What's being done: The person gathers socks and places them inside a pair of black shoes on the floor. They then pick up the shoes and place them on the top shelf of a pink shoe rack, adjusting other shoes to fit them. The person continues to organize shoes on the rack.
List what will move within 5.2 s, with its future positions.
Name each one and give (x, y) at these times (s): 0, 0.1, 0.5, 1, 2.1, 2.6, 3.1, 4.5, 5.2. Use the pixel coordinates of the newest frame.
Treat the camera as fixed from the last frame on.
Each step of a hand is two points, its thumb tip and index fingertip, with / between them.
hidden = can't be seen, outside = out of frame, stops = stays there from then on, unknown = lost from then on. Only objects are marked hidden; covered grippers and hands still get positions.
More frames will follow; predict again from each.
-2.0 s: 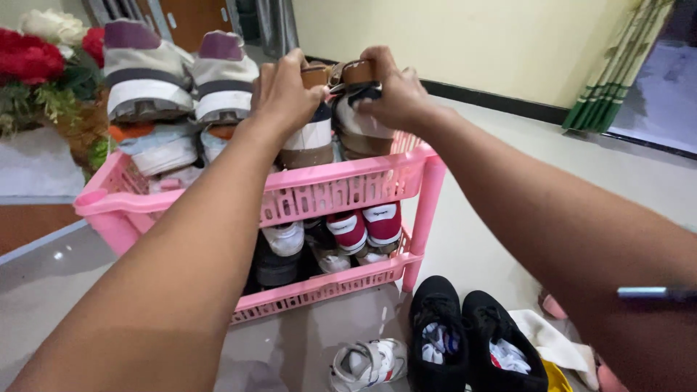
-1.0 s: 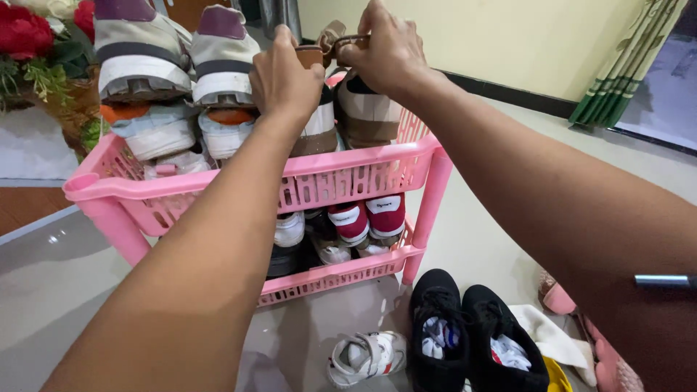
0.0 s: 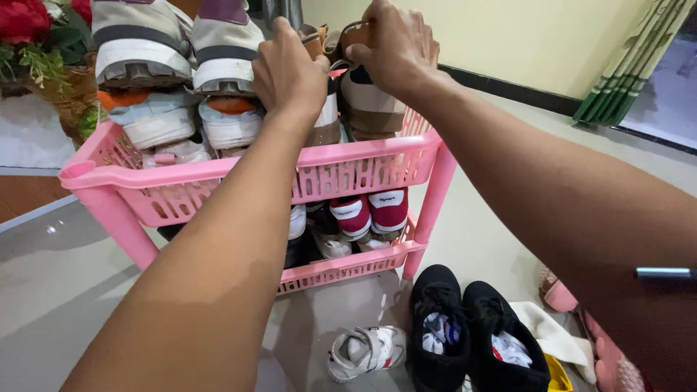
small brown sandal: (313, 45) (314, 42) (327, 45) stops
white and navy sneaker: (326, 114) (326, 114) (326, 114) (326, 114) (315, 113) (315, 114) (335, 100) (340, 91) (337, 94)
white and navy sneaker: (372, 105) (372, 105) (372, 105) (372, 105) (367, 90) (372, 83) (377, 89) (374, 80) (374, 86)
left hand: (320, 60)/(291, 41) (327, 59)/(292, 36) (332, 53)/(305, 42) (338, 65)/(302, 35) (330, 104)/(306, 34) (331, 102)/(304, 34) (335, 135)/(307, 22) (349, 124)/(311, 20) (347, 129)/(306, 24)
right hand: (352, 51)/(368, 23) (351, 54)/(370, 23) (363, 60)/(378, 29) (365, 57)/(385, 33) (357, 110)/(384, 55) (370, 107)/(387, 56) (370, 133)/(410, 41) (357, 117)/(402, 69) (358, 125)/(397, 63)

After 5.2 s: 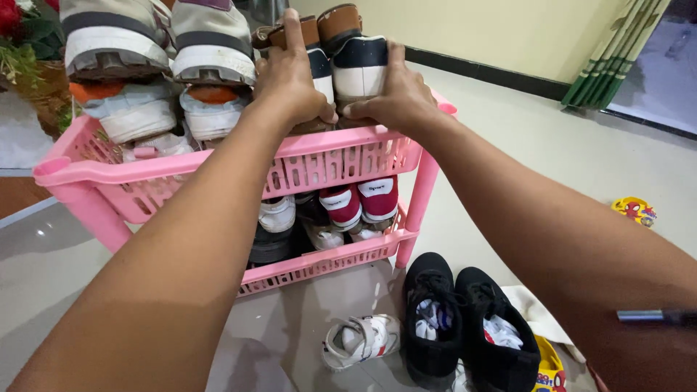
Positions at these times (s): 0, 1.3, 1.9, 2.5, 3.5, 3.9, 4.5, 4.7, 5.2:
small brown sandal: (339, 24) (339, 24) (339, 24) (339, 24) (339, 24) (355, 16) (372, 14) (366, 17) (366, 17)
left hand: (334, 120)/(286, 11) (335, 120)/(283, 10) (332, 118)/(282, 11) (331, 117)/(271, 65) (298, 24)/(291, 7) (337, 32)/(336, 20) (349, 27)/(349, 19) (337, 32)/(319, 40) (304, 18)/(290, 7)
right hand: (344, 115)/(382, 49) (349, 113)/(385, 36) (354, 112)/(382, 29) (361, 119)/(395, 47) (346, 118)/(396, 44) stops

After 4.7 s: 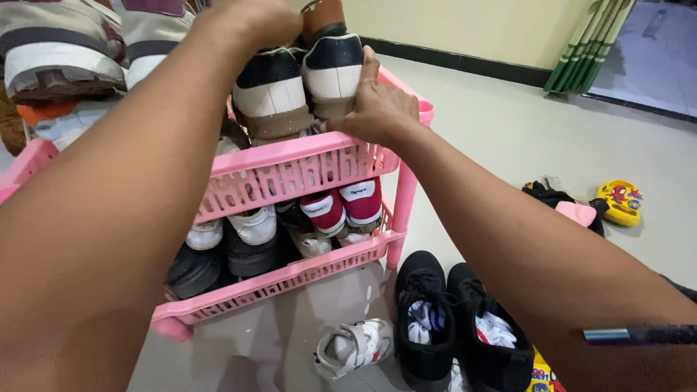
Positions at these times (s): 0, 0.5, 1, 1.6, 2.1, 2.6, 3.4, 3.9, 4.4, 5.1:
small brown sandal: hidden (273, 39) (273, 44) (247, 28) (291, 32) (258, 32) stops
white and navy sneaker: (271, 96) (271, 96) (271, 96) (271, 96) (271, 96) (271, 88) (265, 91) (248, 92) (266, 91) (271, 93)
white and navy sneaker: (333, 77) (332, 78) (333, 77) (337, 81) (335, 78) (333, 76) (333, 75) (351, 62) (351, 62) (338, 83)
left hand: (301, 35)/(285, 44) (268, 22)/(253, 12) (303, 30)/(283, 39) (345, 22)/(337, 27) (288, 39)/(275, 21) (295, 109)/(243, 73) (302, 117)/(265, 104) (292, 118)/(261, 112) (300, 117)/(261, 110) (295, 125)/(251, 116)
right hand: (317, 123)/(369, 45) (318, 126)/(368, 46) (318, 126)/(370, 45) (325, 124)/(371, 48) (319, 124)/(371, 46) (315, 120)/(370, 48) (327, 104)/(357, 23) unknown

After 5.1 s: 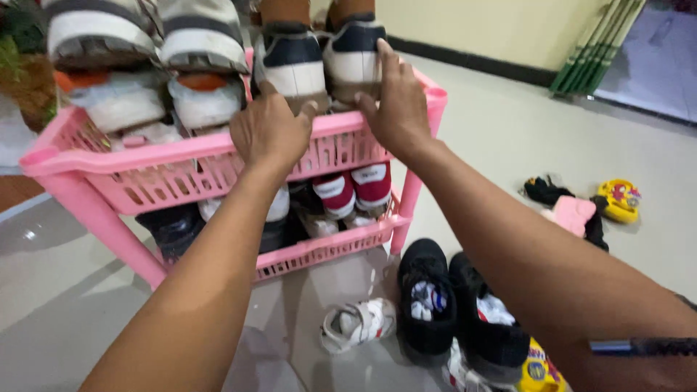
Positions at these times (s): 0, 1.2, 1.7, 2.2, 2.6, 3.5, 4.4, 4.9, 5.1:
black shoe with sock inside: (426, 299) (429, 299) (430, 299) (437, 292) (449, 293) (458, 296) (535, 18) outside outside
black shoe with sock inside: (488, 314) (491, 317) (495, 316) (505, 299) (502, 303) (505, 299) outside outside outside
left hand: (313, 104)/(271, 94) (428, 299)/(415, 271) (405, 290)/(397, 292) (420, 312)/(404, 314) (433, 296)/(425, 293) (446, 309)/(447, 299) outside outside outside
right hand: (359, 97)/(381, 42) (475, 285)/(483, 277) (507, 306)/(499, 288) (493, 317)/(502, 318) (481, 299)/(518, 284) (489, 306)/(501, 295) outside outside unknown

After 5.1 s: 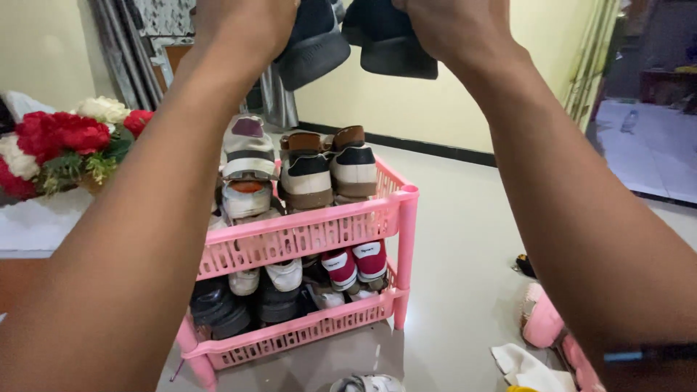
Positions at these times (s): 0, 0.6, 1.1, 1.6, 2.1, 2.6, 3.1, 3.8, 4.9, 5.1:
black shoe with sock inside: (311, 44) (283, 120) (281, 102) (284, 110) (283, 115) (292, 126) (290, 126) (293, 129) (298, 129) (304, 126)
black shoe with sock inside: (406, 67) (339, 117) (333, 109) (331, 113) (343, 95) (339, 126) (349, 115) (343, 129) (344, 126) (347, 122)
left hand: (296, 9)/(283, 7) (288, 104)/(288, 80) (301, 117)/(253, 75) (302, 129)/(254, 90) (302, 134)/(252, 98) (303, 149)/(263, 103) (300, 134)/(264, 110) (309, 141)/(267, 116) (317, 139)/(270, 117) (326, 141)/(278, 106)

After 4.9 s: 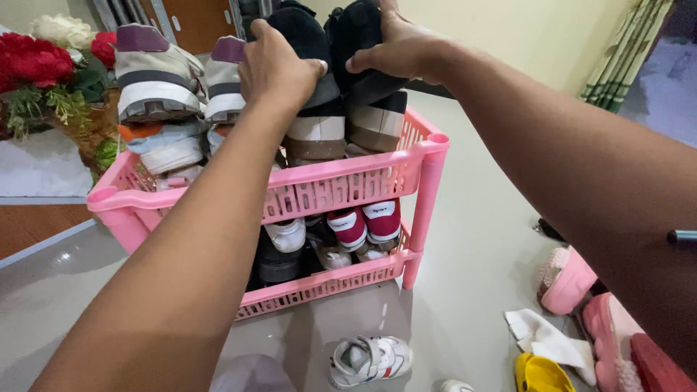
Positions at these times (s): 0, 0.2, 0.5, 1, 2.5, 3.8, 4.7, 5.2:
black shoe with sock inside: (304, 52) (311, 49) (333, 37) (314, 28) (320, 41) (308, 41) (307, 30) (306, 33)
black shoe with sock inside: (362, 50) (366, 45) (377, 43) (378, 38) (373, 43) (375, 46) (372, 40) (375, 40)
left hand: (327, 66)/(268, 34) (338, 69)/(278, 19) (350, 67)/(306, 16) (336, 53)/outside (337, 73)/outside (342, 77)/(295, 76) (336, 71)/(270, 35) (333, 78)/(274, 54)
right hand: (350, 64)/(374, 10) (356, 46)/(380, 22) (373, 37)/(398, 16) (377, 57)/outside (367, 81)/(405, 9) (371, 79)/(403, 68) (371, 99)/(405, 45) (366, 114)/(384, 43)

